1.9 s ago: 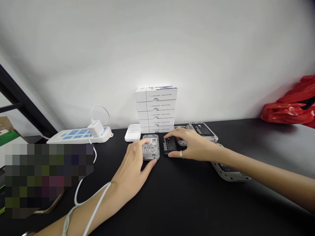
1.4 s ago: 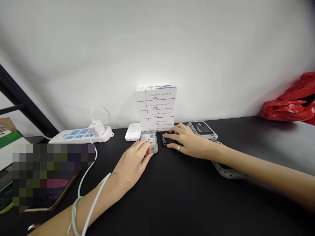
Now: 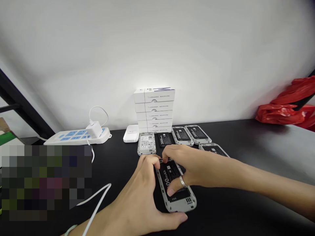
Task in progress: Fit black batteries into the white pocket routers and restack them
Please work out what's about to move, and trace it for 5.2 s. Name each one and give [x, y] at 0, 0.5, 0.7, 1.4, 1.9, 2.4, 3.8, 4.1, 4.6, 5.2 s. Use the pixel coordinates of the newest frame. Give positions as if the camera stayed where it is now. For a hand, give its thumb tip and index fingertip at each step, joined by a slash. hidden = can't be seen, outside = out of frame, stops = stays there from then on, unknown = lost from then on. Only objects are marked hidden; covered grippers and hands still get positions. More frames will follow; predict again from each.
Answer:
white pocket router: [175, 185] [160, 163] [151, 152] [147, 142] [148, 142] [148, 152] stops
white pocket router: [182, 136] [182, 136] [182, 136] [182, 136] [182, 136] [181, 166] [148, 141] [147, 139] [148, 139] [147, 148]
white pocket router: [198, 134] [198, 134] [198, 134] [198, 134] [198, 134] [198, 134] [198, 134] [198, 133] [197, 132] [172, 177]
black battery: [174, 179] [163, 148] [171, 136] [164, 140] [164, 138] [164, 138] hidden hidden hidden hidden
black battery: [181, 134] hidden hidden hidden [181, 134] [180, 163] [165, 136] stops
black battery: [198, 132] [198, 132] [198, 132] [198, 132] [198, 132] [198, 132] hidden hidden [195, 130] [172, 172]
left hand: [180, 217]/[160, 170] [163, 178]/[146, 153] [156, 166]/[142, 146] [145, 152]/[145, 139] [146, 153]/[147, 139] [180, 202]/[167, 157] [148, 150]/[141, 134] [144, 148]/[142, 134] [151, 155]/[149, 133] [182, 206]/[167, 152]
right hand: [168, 198]/[168, 168] [167, 149]/[165, 132] [167, 135]/[170, 136] [167, 150]/[164, 142] [183, 151]/[175, 124] [193, 194]/[175, 148] [165, 135]/[174, 129] [169, 138]/[175, 129] [191, 142]/[190, 120] [164, 195]/[169, 169]

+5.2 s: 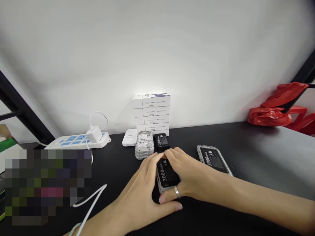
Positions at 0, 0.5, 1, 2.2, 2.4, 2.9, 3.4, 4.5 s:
white pocket router: [167, 176] [168, 180] [147, 151] [145, 139] stops
white pocket router: [215, 161] [215, 161] [215, 161] [186, 179] [180, 181] [181, 189] [184, 193] [145, 136]
black battery: [168, 172] [169, 175] [170, 134] [162, 139] [162, 139] [162, 139] [162, 139] hidden
black battery: [214, 159] [214, 159] [214, 159] [186, 176] [181, 178] [181, 184] [187, 190] [164, 136]
left hand: [178, 205]/[164, 154] [178, 206]/[162, 152] [157, 163]/[138, 136] [187, 213]/[172, 159] [188, 211]/[165, 153] [185, 220]/[165, 152] [185, 225]/[171, 158] [145, 145]/[141, 126]
right hand: [161, 195]/[166, 170] [164, 180]/[170, 162] [170, 132]/[174, 124] [199, 213]/[179, 163] [183, 204]/[176, 165] [179, 197]/[175, 167] [180, 194]/[185, 169] [162, 134]/[170, 130]

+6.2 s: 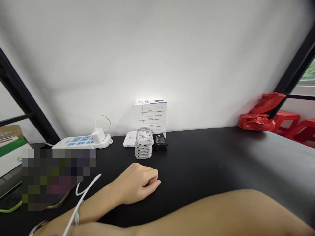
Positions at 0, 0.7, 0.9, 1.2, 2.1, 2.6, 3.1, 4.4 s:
white pocket router: [144, 136] [144, 136] [144, 136] [144, 137] [166, 169] stops
black battery: [159, 139] [159, 139] [159, 139] [159, 139] [159, 139] [159, 140] [166, 145] [166, 166]

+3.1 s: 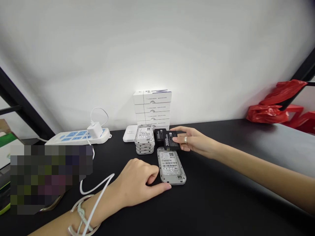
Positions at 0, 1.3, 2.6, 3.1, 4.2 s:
white pocket router: [145, 134] [145, 134] [145, 134] [148, 137] [172, 164]
white pocket router: [171, 166] [173, 167] [178, 134] stops
black battery: [171, 140] [172, 164] hidden hidden [177, 133]
left hand: [169, 186]/[148, 183] [170, 187]/[147, 183] [160, 174]/[147, 183] [160, 174]/[146, 183] [166, 180]/[147, 183]
right hand: [172, 139]/[170, 132] [179, 193]/[166, 151] [163, 128]/[172, 127] [157, 135]/[161, 129] [169, 142]/[169, 134]

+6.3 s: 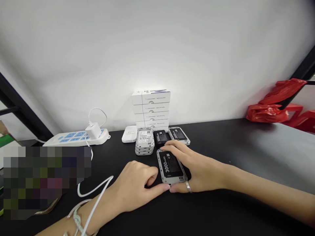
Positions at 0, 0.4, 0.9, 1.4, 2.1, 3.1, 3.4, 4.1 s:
white pocket router: [145, 138] [145, 138] [145, 138] [145, 138] [163, 147] [171, 166] stops
white pocket router: [171, 167] [193, 132] [193, 133] [189, 128] stops
black battery: [161, 137] [161, 137] [161, 137] [161, 137] hidden [162, 137] [163, 138] [167, 145]
black battery: [171, 164] [192, 130] [193, 132] hidden hidden hidden hidden hidden
left hand: [166, 184]/[146, 185] [164, 181]/[145, 186] [163, 180]/[146, 185] [162, 177]/[147, 186] [161, 180]/[147, 187] [164, 185]/[146, 186] stops
right hand: [175, 193]/[163, 153] [196, 146]/[188, 125] [196, 143]/[189, 128] [164, 148]/[158, 127] [164, 166]/[157, 129] [165, 145]/[159, 125] [165, 145]/[158, 121] [171, 157]/[165, 127]

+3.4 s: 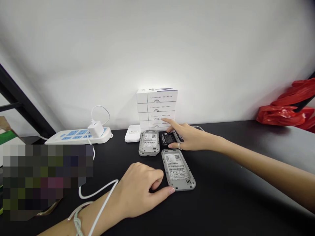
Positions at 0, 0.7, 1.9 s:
black battery: [168, 138] [174, 147] [178, 168]
right hand: [170, 147]/[163, 120] [177, 160]/[171, 127] [190, 203]/[172, 152]

